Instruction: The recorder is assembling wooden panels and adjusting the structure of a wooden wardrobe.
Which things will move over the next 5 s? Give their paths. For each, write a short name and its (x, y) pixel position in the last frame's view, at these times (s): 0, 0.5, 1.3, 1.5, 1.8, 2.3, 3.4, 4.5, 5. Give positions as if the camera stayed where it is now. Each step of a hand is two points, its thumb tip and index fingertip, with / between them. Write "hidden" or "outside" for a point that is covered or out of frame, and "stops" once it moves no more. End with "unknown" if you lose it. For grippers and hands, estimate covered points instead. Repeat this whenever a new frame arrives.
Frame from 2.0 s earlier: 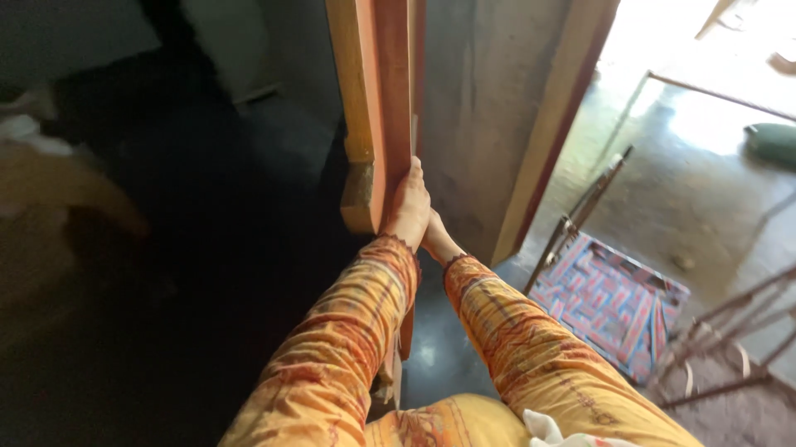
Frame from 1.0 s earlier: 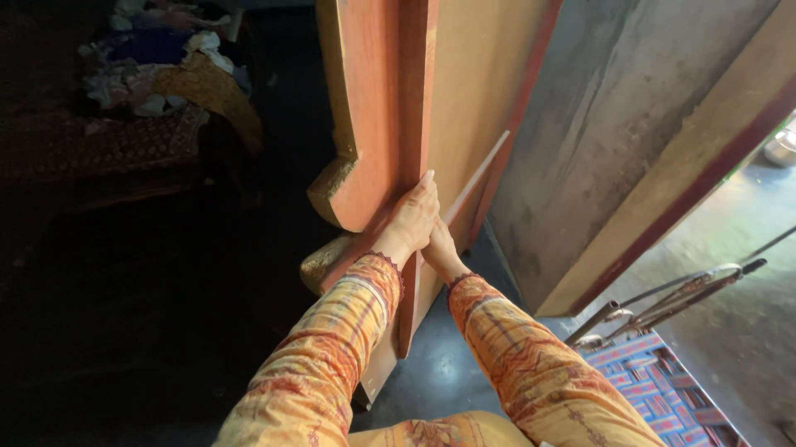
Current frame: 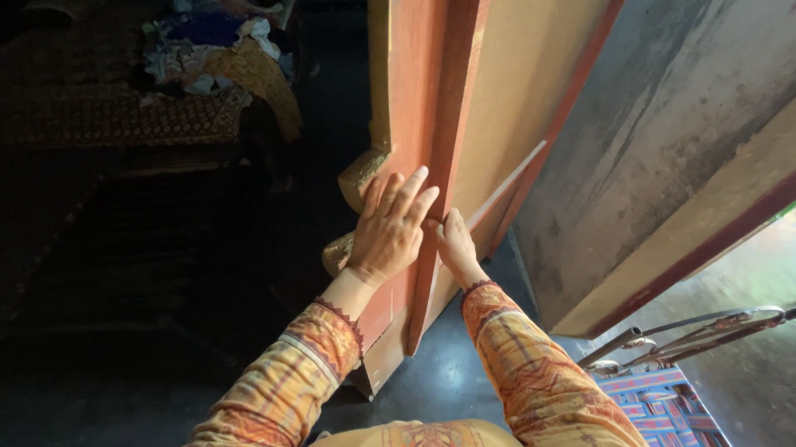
wooden wardrobe: (442, 161) (436, 163) (425, 158) (421, 146) (409, 141) (385, 154) (340, 122) (343, 134) (348, 133)
left hand: (418, 222)/(431, 186) (400, 230)/(408, 194) (391, 236)/(395, 206) (381, 235)/(385, 204) (365, 228)/(369, 205) (318, 254)/(322, 220) (259, 206)/(241, 173) stops
right hand: (433, 220)/(444, 221) (429, 220)/(440, 221) (421, 221)/(431, 220) (414, 219)/(423, 215) (407, 220)/(413, 214) (384, 229)/(396, 224) (245, 215)/(233, 163) stops

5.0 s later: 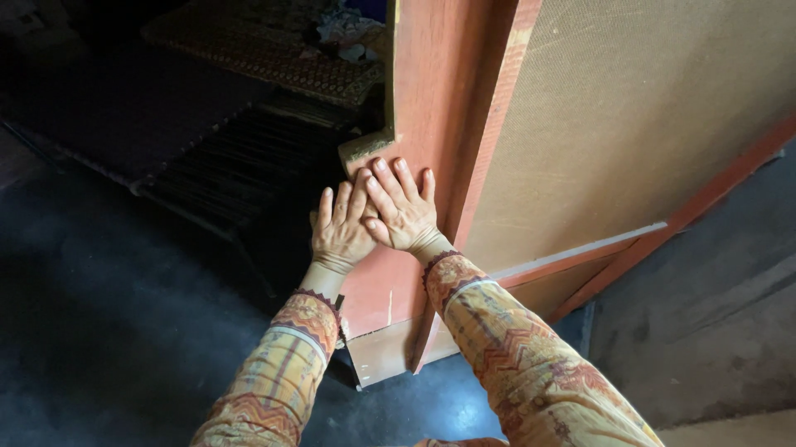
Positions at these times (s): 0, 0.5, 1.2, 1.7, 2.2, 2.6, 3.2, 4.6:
wooden wardrobe: (478, 174) (481, 177) (505, 190) (574, 215) (616, 239) (626, 229) (646, 260) (744, 323)
left hand: (376, 209)/(370, 179) (378, 211)/(372, 181) (408, 232)/(408, 200) (479, 266)/(490, 230) (523, 308)/(540, 268) (528, 301)/(548, 263) (540, 328)/(560, 298) outside
right hand: (366, 216)/(368, 174) (367, 217)/(370, 175) (400, 237)/(411, 194) (470, 268)/(492, 221) (543, 281)/(614, 262) (605, 248)/(669, 224) (600, 304)/(668, 276) (731, 355)/(749, 344)

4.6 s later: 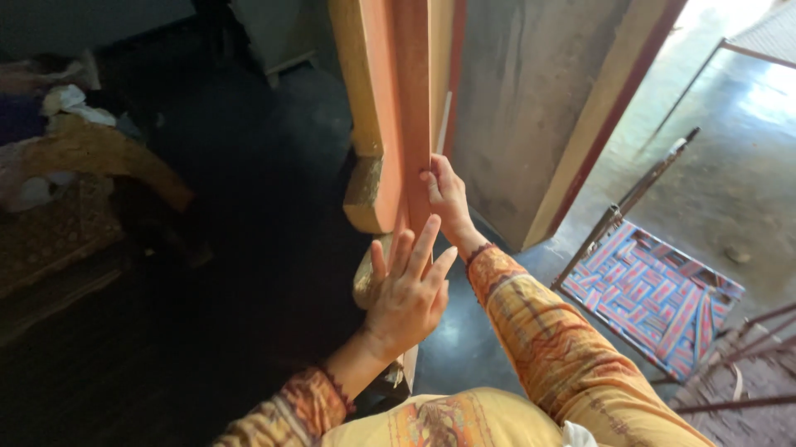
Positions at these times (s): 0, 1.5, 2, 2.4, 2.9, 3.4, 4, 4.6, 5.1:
wooden wardrobe: (413, 149) (410, 137) (415, 125) (421, 115) (417, 120) (412, 117) (415, 123) stops
left hand: (443, 281)/(450, 247) (447, 197)/(441, 170) (459, 170)/(464, 118) (450, 143)/(454, 107) (452, 138)/(446, 110) (446, 138)/(443, 103) (448, 130)/(442, 95) (449, 128)/(445, 97) (458, 127)/(447, 96)
right hand: (426, 171)/(425, 157) (417, 216)/(420, 206) (430, 166)/(432, 154) (436, 156)/(447, 137) (430, 152)/(436, 144) (424, 154)/(435, 140) (435, 137)/(433, 131) (446, 125)/(431, 128) (440, 136)/(435, 135)

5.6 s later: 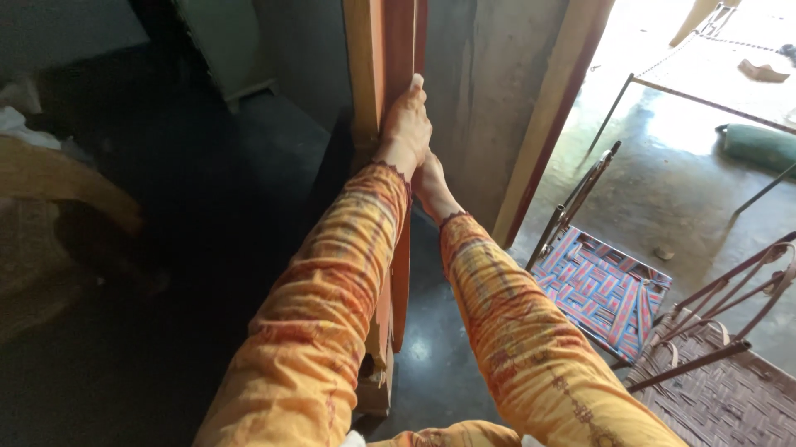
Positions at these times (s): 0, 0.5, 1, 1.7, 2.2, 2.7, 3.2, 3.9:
wooden wardrobe: (391, 137) (390, 140) (386, 141) (377, 140) (385, 159) (386, 148) (384, 141) (376, 101)
left hand: (422, 142)/(414, 117) (426, 128)/(417, 108) (420, 138)/(413, 117) (410, 135)/(405, 117) (430, 141)/(426, 122) (434, 140)/(428, 124) (417, 126)/(410, 112) (435, 101)/(430, 95)
right hand: (408, 150)/(402, 151) (414, 141)/(402, 140) (403, 159)/(404, 151) (398, 161)/(401, 160) (432, 162)/(421, 161) (427, 163)/(418, 163) (393, 161)/(404, 151) (386, 140)/(389, 128)

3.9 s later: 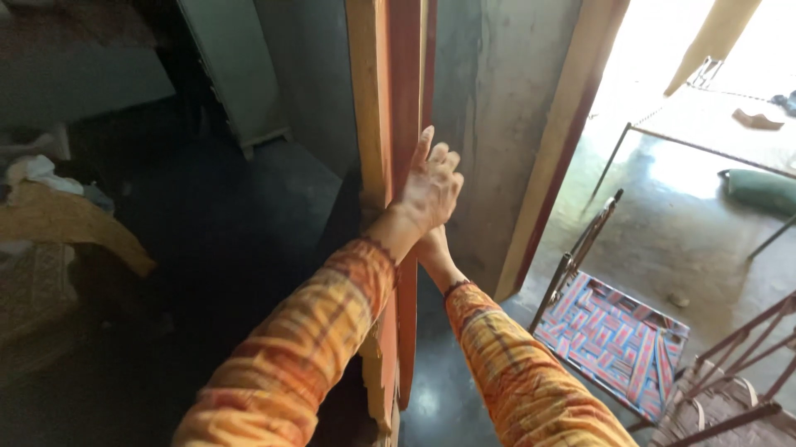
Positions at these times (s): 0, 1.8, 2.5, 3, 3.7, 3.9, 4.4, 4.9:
wooden wardrobe: (396, 186) (346, 370) stops
right hand: (403, 219)/(406, 207) (431, 320)/(444, 280) outside outside outside outside outside outside

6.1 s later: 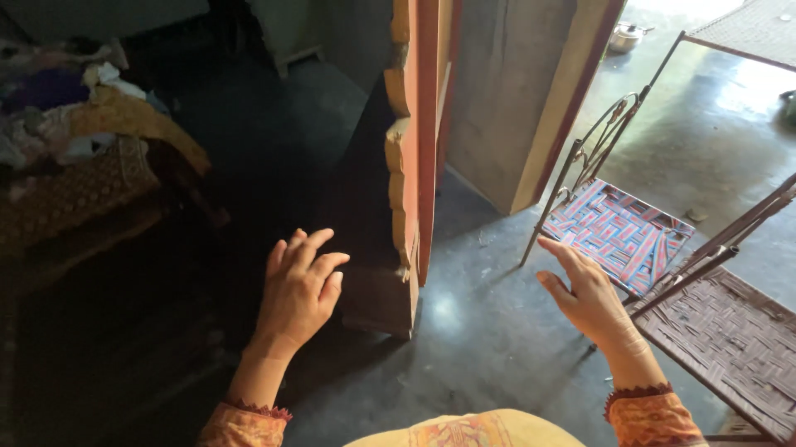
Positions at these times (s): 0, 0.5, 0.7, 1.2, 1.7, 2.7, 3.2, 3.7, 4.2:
wooden wardrobe: (410, 161) (410, 161) (410, 161) (434, 61) (436, 67) (433, 48) (441, 36) (436, 81) (437, 75)
left hand: (339, 274)/(343, 255) (449, 202)/(460, 186) (475, 171)/(487, 149) (475, 111)/(473, 92) (461, 102)/(460, 81) (436, 90)/(442, 66) (437, 93)/(451, 60) (462, 100)/(460, 78) (460, 105)/(460, 83)
right hand: (538, 275)/(542, 240) (536, 224)/(537, 193) (514, 190)/(517, 161) (447, 133)/(448, 118) (441, 115)/(446, 108) (416, 95)/(397, 76) (429, 90)/(430, 86) (536, 150)/(550, 141) (454, 123)/(457, 109)

